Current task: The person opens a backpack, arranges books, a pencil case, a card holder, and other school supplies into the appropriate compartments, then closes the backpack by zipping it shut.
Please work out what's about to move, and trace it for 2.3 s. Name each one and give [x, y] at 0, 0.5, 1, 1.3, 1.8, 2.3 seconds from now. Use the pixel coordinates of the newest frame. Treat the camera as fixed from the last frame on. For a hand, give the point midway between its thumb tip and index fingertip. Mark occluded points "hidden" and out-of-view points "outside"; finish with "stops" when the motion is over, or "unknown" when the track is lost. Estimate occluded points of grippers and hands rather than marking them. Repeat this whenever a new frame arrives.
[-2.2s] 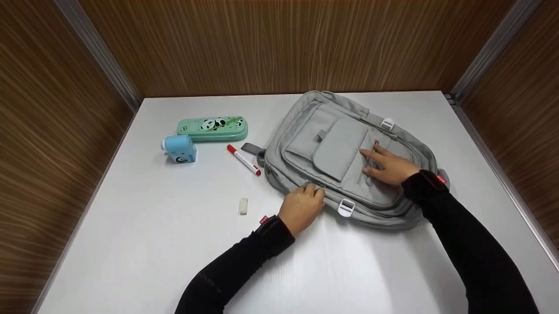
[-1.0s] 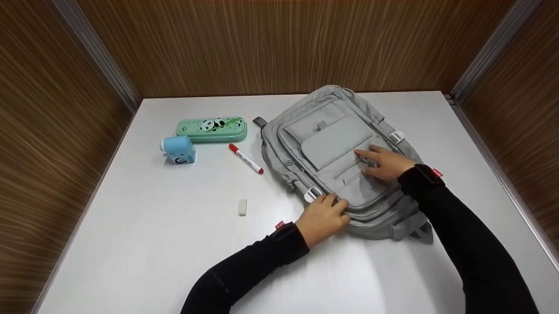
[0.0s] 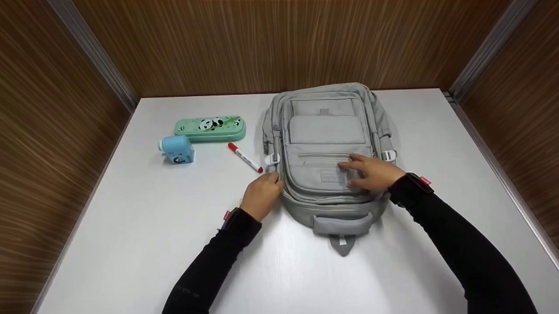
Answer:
left hand: [282, 184] [280, 180] [273, 180] [274, 181] [272, 179] [240, 165]
right hand: [349, 172] [342, 185] [344, 198] [345, 194] [349, 168] [356, 136]

